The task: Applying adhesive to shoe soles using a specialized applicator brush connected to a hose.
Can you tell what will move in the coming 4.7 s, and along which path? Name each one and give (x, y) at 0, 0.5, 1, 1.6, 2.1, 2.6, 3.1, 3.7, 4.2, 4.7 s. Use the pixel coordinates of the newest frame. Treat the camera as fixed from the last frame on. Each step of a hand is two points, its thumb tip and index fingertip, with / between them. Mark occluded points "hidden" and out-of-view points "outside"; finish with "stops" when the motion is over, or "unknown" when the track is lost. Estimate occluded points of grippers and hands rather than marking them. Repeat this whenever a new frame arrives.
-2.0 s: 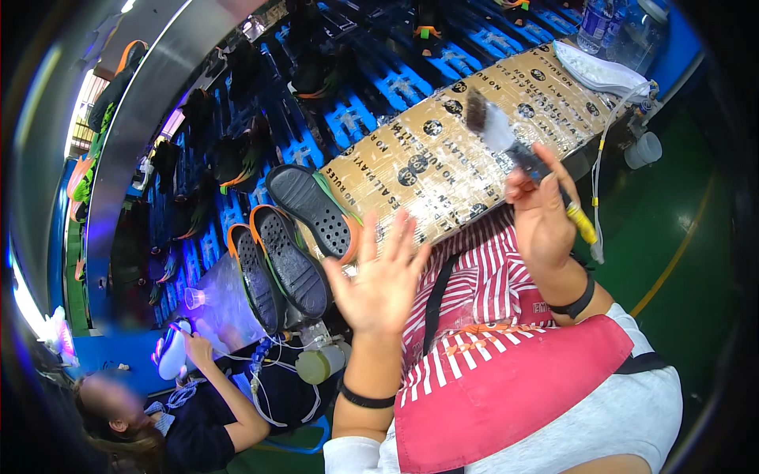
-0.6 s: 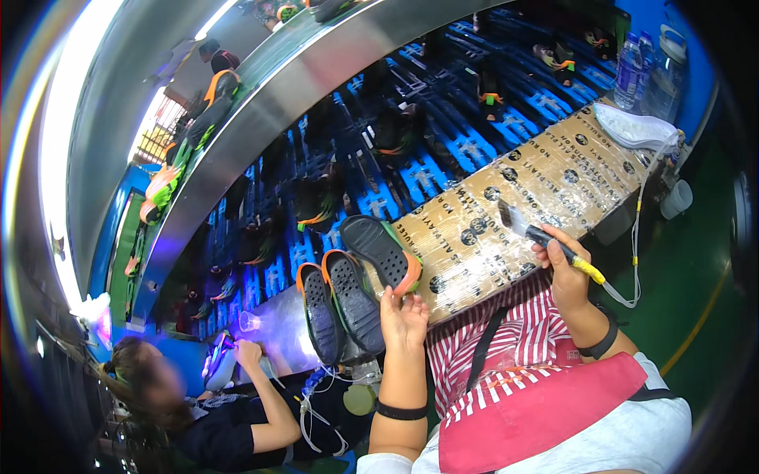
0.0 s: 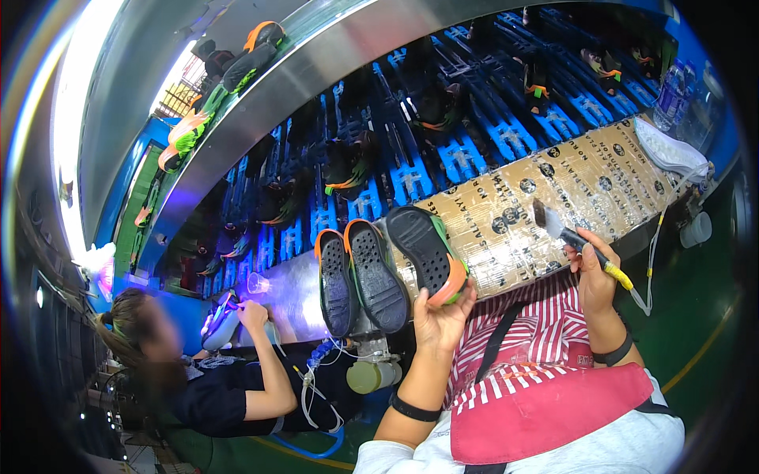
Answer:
hose-fed applicator brush with yellow band: (579, 243) (574, 259) (530, 281) (504, 300) (493, 340) (502, 324) (502, 336) (516, 336) (505, 350) (513, 336)
black shoe sole with orange heel: (426, 255) (443, 278) (475, 279) (468, 284) (450, 268) (425, 257) (412, 256) (423, 243) (500, 265) (459, 240)
left hand: (422, 287)/(444, 269) (437, 305)/(473, 279) (464, 296)/(494, 282) (456, 304)/(486, 287) (443, 303)/(477, 289) (424, 292)/(462, 266) (409, 288)/(447, 256) (413, 285)/(449, 259) (462, 277)/(477, 269) (431, 270)/(453, 257)
right hand: (586, 247)/(577, 231) (571, 265)/(565, 247) (517, 281)/(522, 263) (497, 308)/(495, 286) (487, 341)/(485, 321) (489, 338)/(486, 321) (492, 346)/(485, 325) (505, 352)/(494, 335) (500, 354)/(488, 342) (502, 350)/(492, 333)

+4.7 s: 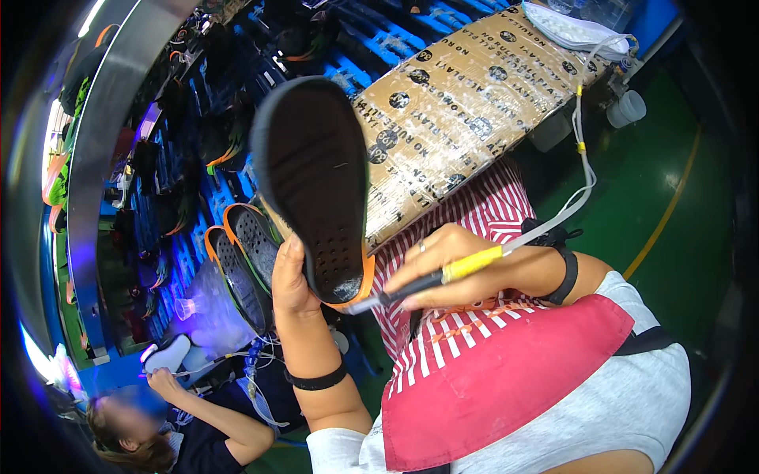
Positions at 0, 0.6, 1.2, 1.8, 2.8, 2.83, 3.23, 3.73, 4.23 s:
hose-fed applicator brush with yellow band: (417, 284) (417, 280) (461, 199) (445, 239) (438, 289) (433, 286) (443, 248) (469, 199) (418, 205)
black shoe sole with orange heel: (320, 190) (292, 190) (307, 205) (308, 185) (380, 203) (380, 202) (328, 197) (332, 223) (358, 230)
left hand: (296, 237)/(322, 211) (279, 241)/(303, 205) (295, 231)/(318, 207) (306, 243)/(320, 205) (346, 238)/(356, 213) (346, 237)/(356, 212) (307, 223)/(330, 204) (286, 244)/(322, 205) (327, 245)/(364, 206)
right hand: (409, 305)/(389, 290) (413, 301)/(391, 282) (452, 219)/(435, 198) (440, 261)/(422, 238) (429, 297)/(406, 297) (426, 295)/(403, 294) (443, 277)/(421, 254) (469, 214)/(453, 189) (402, 215)/(392, 191)

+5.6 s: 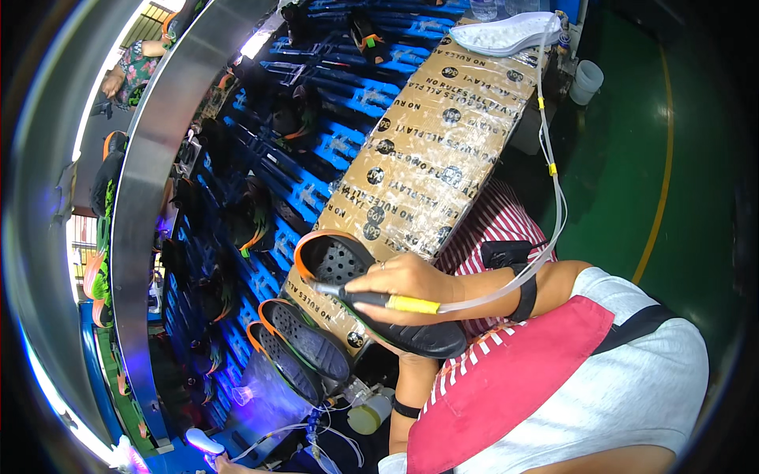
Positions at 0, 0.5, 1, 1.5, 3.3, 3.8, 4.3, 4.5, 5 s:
hose-fed applicator brush with yellow band: (370, 297) (382, 330) (388, 320) (395, 329) (445, 361) (437, 352) (454, 360) (445, 358) (460, 348)
black shoe sole with orange heel: (374, 296) (352, 292) (341, 301) (333, 301) (304, 305) (369, 283) (410, 308) (416, 313) (408, 326)
left hand: (371, 316)/(382, 280) (355, 321)/(370, 277) (343, 337)/(361, 283) (338, 341)/(348, 288) (291, 366)/(320, 292) (322, 326)/(352, 287) (375, 300)/(396, 292) (388, 300)/(406, 297) (385, 304)/(402, 308)
right hand: (364, 307)/(350, 290) (379, 341)/(363, 325) (386, 335)/(373, 323) (392, 345)/(375, 331) (444, 373)/(418, 373) (442, 358)/(420, 361) (457, 354)/(432, 365) (454, 354)/(429, 365) (461, 344)/(439, 352)

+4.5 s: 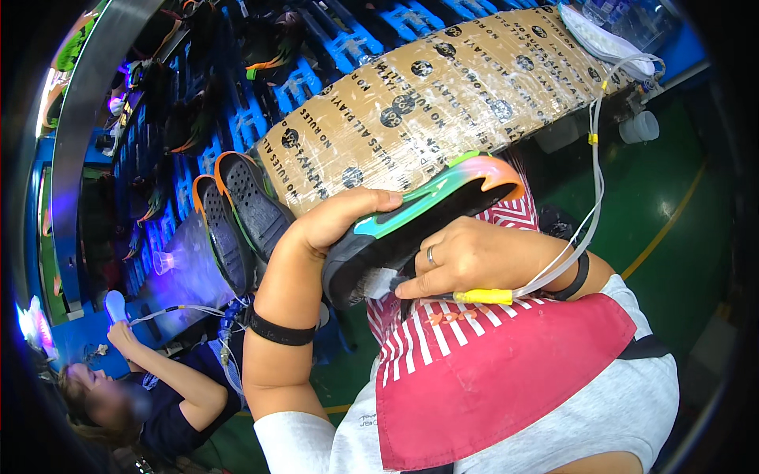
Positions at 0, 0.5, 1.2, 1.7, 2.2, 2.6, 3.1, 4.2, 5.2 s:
hose-fed applicator brush with yellow band: (433, 292) (451, 286) (427, 278) (443, 271) (471, 152) (465, 143) (475, 131) (434, 115) (455, 91)
black shoe sole with orange heel: (415, 225) (395, 236) (389, 228) (369, 222) (387, 205) (338, 171) (235, 178) hidden hidden
left hand: (393, 195)/(407, 203) (385, 199)/(397, 214) (377, 195)/(386, 207) (344, 197)/(363, 201) (350, 197)/(380, 192) (296, 212)/(342, 171) (201, 263)/(229, 193) (37, 193)/(36, 245) unknown
right hand: (444, 291)/(412, 293) (453, 282)/(427, 282) (435, 278)/(406, 277) (437, 284)/(419, 271) (454, 166)/(449, 147) (458, 160)/(451, 137) (472, 139)/(462, 123) (434, 123)/(429, 108) (447, 98)/(443, 83)

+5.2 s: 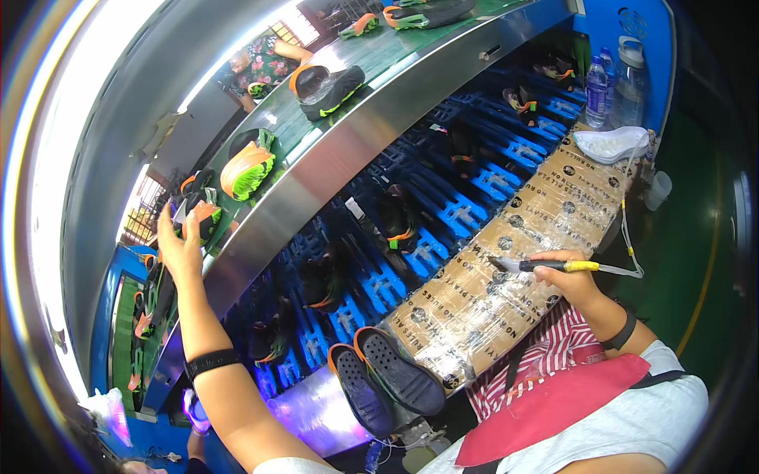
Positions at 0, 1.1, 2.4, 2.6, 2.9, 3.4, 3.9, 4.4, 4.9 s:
hose-fed applicator brush with yellow band: (542, 265) (576, 261) (589, 249) (596, 242) (609, 218) (610, 228) (608, 231) (587, 232) (593, 231)
black shoe sole with orange heel: (400, 371) (400, 371) (400, 371) (400, 371) (400, 371) (400, 371) (400, 371) (400, 371) (385, 376)
black shoe sole with orange heel and green tread: (249, 166) (230, 183) (464, 299) stops
black shoe sole with orange heel and green tread: (204, 219) hidden (193, 211) (195, 193) (394, 200) (518, 265) (505, 273) stops
left hand: (189, 215)/(165, 207) (213, 214)/(198, 198) (185, 220)/(162, 228) (192, 215)/(178, 221) (422, 301)/(402, 301) (531, 321)/(520, 319) (511, 350)/(479, 346) (440, 399)/(409, 410) (386, 412)/(354, 414)
right hand: (540, 272)/(534, 260) (575, 265)/(566, 256) (583, 254)/(577, 243) (591, 244)/(585, 232) (607, 217)/(602, 206) (607, 229)/(604, 217) (606, 231)/(602, 219) (587, 234)/(582, 222) (592, 233)/(587, 221)

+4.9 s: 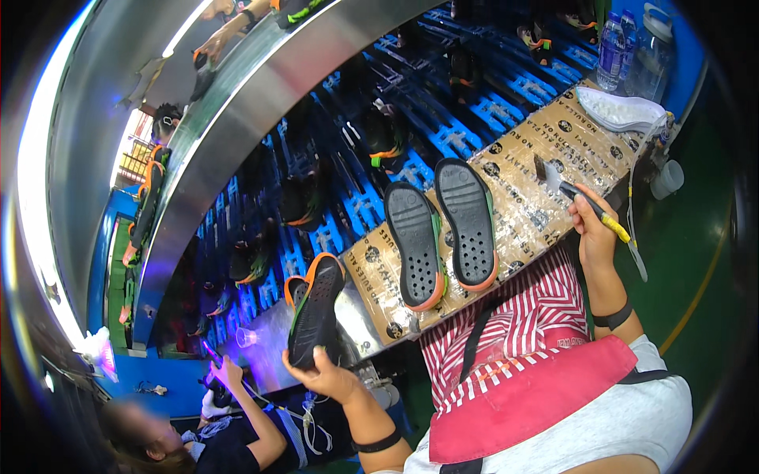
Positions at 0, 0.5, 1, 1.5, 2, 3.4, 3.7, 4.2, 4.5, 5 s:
hose-fed applicator brush with yellow band: (581, 198) (581, 200) (584, 204) (572, 212) (540, 236) (442, 345) (437, 353) (441, 344) (440, 364) (446, 352)
black shoe sole with orange heel: (315, 312) (160, 136) (196, 104) stops
black shoe sole with orange heel and green tread: (415, 245) (415, 245) (415, 245) (412, 280) (423, 292) (413, 286) (404, 287) (386, 286) (373, 296) (350, 296)
left hand: (317, 351)/(289, 347) (151, 191)/(137, 201) (386, 251)/(369, 241) (395, 295)/(405, 289) (411, 319)/(451, 298) (414, 328)/(441, 304) (407, 331)/(435, 312) (390, 328)/(423, 296) (377, 322)/(408, 287) (353, 331)/(381, 289)
right hand: (579, 199)/(577, 185) (578, 201)/(575, 187) (581, 205)/(577, 190) (569, 213)/(563, 198) (534, 239)/(524, 223) (438, 342)/(431, 325) (436, 356)/(426, 340) (434, 350)/(426, 336) (435, 369)/(425, 355) (441, 365)/(426, 351)

